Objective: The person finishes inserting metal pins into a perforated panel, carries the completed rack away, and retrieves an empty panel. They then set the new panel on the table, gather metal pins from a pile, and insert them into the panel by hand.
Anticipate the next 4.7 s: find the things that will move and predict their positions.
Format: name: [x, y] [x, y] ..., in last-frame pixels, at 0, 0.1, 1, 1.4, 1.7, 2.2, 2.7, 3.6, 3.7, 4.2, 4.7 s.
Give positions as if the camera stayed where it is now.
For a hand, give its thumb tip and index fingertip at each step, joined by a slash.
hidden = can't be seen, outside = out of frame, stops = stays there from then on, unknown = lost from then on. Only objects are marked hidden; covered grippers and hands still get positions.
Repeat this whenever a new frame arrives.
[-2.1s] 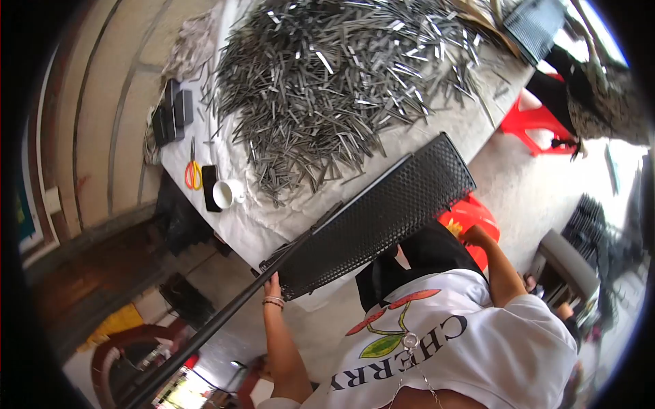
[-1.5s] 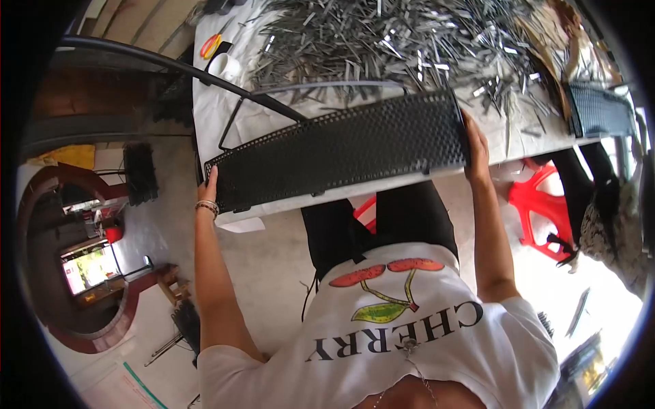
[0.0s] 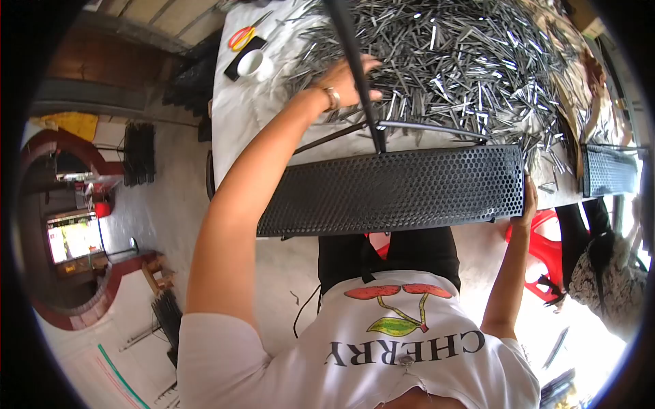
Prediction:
left hand: [376, 94]/[374, 65] [408, 96]/[417, 71] [371, 77]/[328, 85] [375, 104]/[345, 77] [361, 99]/[351, 59] [362, 108]/[371, 71] [344, 117]/[365, 69] [362, 104]/[355, 85] [359, 100]/[353, 87] [352, 81]/[330, 71] [354, 98]/[320, 74]

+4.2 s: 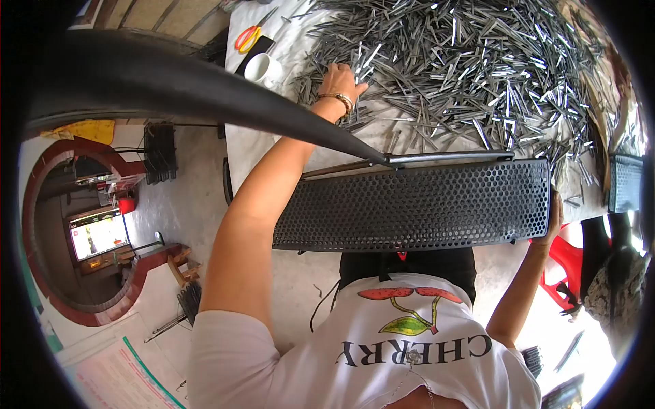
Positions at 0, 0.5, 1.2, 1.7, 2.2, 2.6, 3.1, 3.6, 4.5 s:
black perforated panel with hook rod: [407, 208] [408, 206] [407, 207] [408, 201] [416, 190] [428, 195] [431, 198] [430, 199] [407, 187]
bundle of metal pins: hidden hidden [344, 80] [321, 89] [285, 75] [298, 89] [284, 68] [301, 86] [253, 131]
left hand: [367, 84]/[342, 73] [370, 102]/[331, 76] [356, 100]/[337, 84] [325, 83]/[329, 87] [300, 83]/[298, 80] [307, 87]/[298, 83] [294, 65]/[287, 64] [313, 86]/[300, 77] [251, 110]/[257, 119]

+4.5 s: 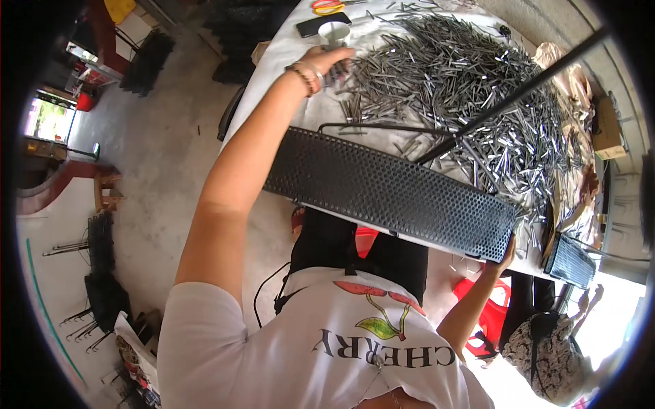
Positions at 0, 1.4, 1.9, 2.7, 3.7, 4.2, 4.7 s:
black perforated panel with hook rod: [389, 194] [385, 206] [385, 206] [397, 196] [423, 198] [428, 196] [428, 196]
bundle of metal pins: [339, 67] [357, 208] [327, 210] [243, 187] [279, 195] [362, 239] [342, 241]
thin metal pin: hidden hidden hidden hidden hidden [380, 225] [362, 218]
left hand: [354, 52]/[349, 61] [377, 215]/[359, 196] [336, 208]/[335, 201] [250, 174]/[247, 175] [289, 182]/[290, 182] [373, 246]/[374, 240] [354, 241]/[357, 237]
right hand: [514, 239]/[510, 230] [385, 203]/[362, 197] [361, 207]/[343, 201] [508, 245]/[504, 245] [533, 249]/[537, 248] [391, 219]/[385, 208] [373, 210]/[367, 202]

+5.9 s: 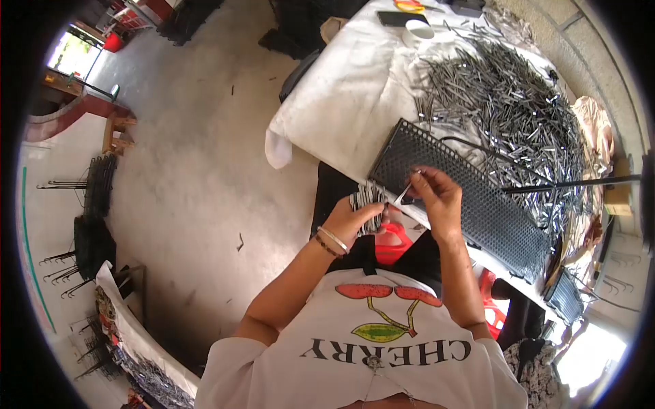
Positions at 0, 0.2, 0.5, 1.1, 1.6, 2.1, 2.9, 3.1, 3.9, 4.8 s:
bundle of metal pins: [369, 207] [372, 203] [383, 198] [386, 188] [384, 181] [386, 176] [396, 190] [394, 197] [392, 201] [394, 194]
thin metal pin: [405, 190] [418, 166] [423, 118] [404, 119] hidden hidden hidden hidden hidden hidden
thin metal pin: hidden hidden hidden hidden [404, 167] [407, 183] [429, 117] [425, 117] [410, 123] hidden
left hand: [380, 206]/[384, 203] [386, 203]/[387, 200] [395, 196]/[396, 195] [400, 185]/[399, 181] [399, 178]/[396, 172] [407, 177]/[402, 169] [410, 192]/[413, 185] [408, 197]/[411, 192] [405, 201]/[407, 202] [408, 193]/[410, 193]
right hand: [416, 178]/[414, 170] [434, 155]/[434, 148] [429, 117]/[431, 111] [411, 123]/[413, 117] [410, 137]/[411, 134] [413, 165]/[410, 165] [434, 115]/[436, 112] [429, 116]/[432, 112] [418, 128]/[421, 123] [439, 124]/[439, 122]

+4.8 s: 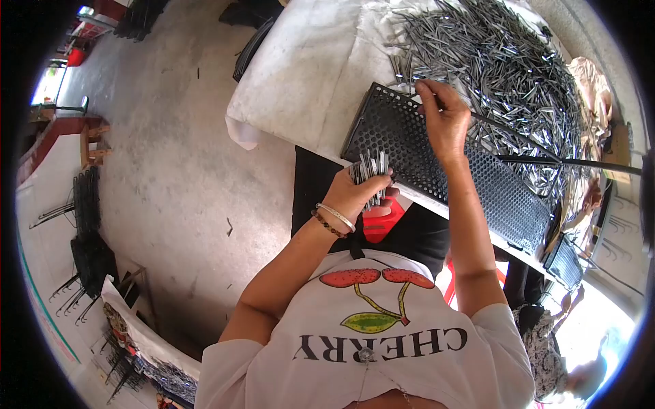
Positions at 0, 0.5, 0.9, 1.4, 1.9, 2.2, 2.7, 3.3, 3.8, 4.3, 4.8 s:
bundle of metal pins: [370, 177] [370, 175] [372, 173] [376, 180] [373, 184] [374, 185] [377, 183] [377, 175] [379, 165] stops
thin metal pin: [411, 94] [399, 91] hidden hidden hidden hidden hidden hidden hidden hidden hidden
thin metal pin: hidden hidden [392, 172] [418, 99] [413, 90] [412, 90] [409, 96] hidden hidden hidden hidden
thin metal pin: hidden hidden hidden hidden hidden hidden [397, 169] [397, 176] [418, 147] [408, 156] [426, 138]
left hand: [388, 176]/[390, 174] [387, 174]/[387, 174] [390, 169]/[390, 166] [390, 179]/[396, 176] [388, 186]/[390, 185] [386, 184]/[390, 187] [391, 182]/[394, 186] [394, 175]/[398, 171] [399, 164]/[401, 161] [401, 168]/[401, 164] [396, 168]/[395, 164]
right hand: [420, 89]/[420, 86] [404, 100]/[408, 93] [396, 149]/[392, 149] [427, 95]/[426, 90] [421, 101]/[421, 94] [416, 108]/[418, 98] [415, 106]/[416, 97] [401, 157]/[397, 157] [434, 128]/[426, 128] [416, 142]/[412, 142] [444, 124]/[442, 119]

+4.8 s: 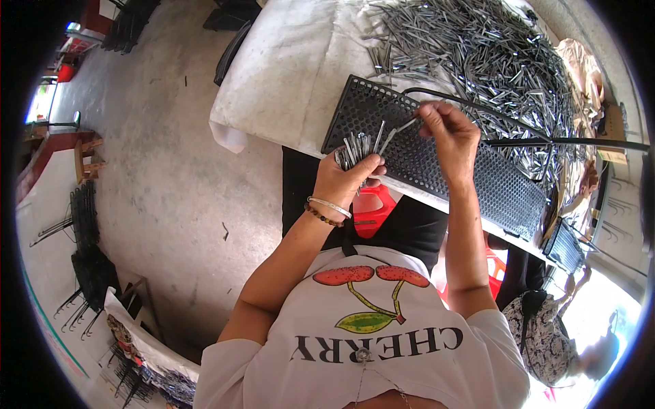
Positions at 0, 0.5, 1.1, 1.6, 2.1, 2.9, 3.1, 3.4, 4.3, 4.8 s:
bundle of metal pins: [357, 155] [361, 157] [372, 161] [363, 177] [349, 178] [321, 164] [323, 169] [330, 178] [339, 176] [335, 164]
thin metal pin: [404, 126] [391, 83] hidden hidden hidden hidden hidden hidden hidden hidden
thin metal pin: hidden [387, 142] [393, 150] [413, 100] [402, 96] hidden hidden hidden hidden hidden
thin metal pin: hidden hidden hidden hidden hidden [351, 154] [363, 96] [365, 72] [352, 82] hidden
left hand: [375, 159]/[375, 155] [376, 159]/[378, 155] [387, 165]/[387, 160] [377, 177]/[383, 175] [365, 180]/[368, 176] [339, 161]/[342, 159] [342, 162]/[346, 164] [347, 169]/[352, 174] [354, 177]/[357, 176] [350, 163]/[353, 161]
right hand: [422, 110]/[420, 106] [401, 99]/[404, 91] [398, 134]/[395, 130] [419, 100]/[421, 90] [411, 103]/[412, 93] [361, 132]/[359, 129] [375, 86]/[375, 81] [370, 72]/[372, 67] [361, 89]/[363, 80] [355, 140]/[353, 141]

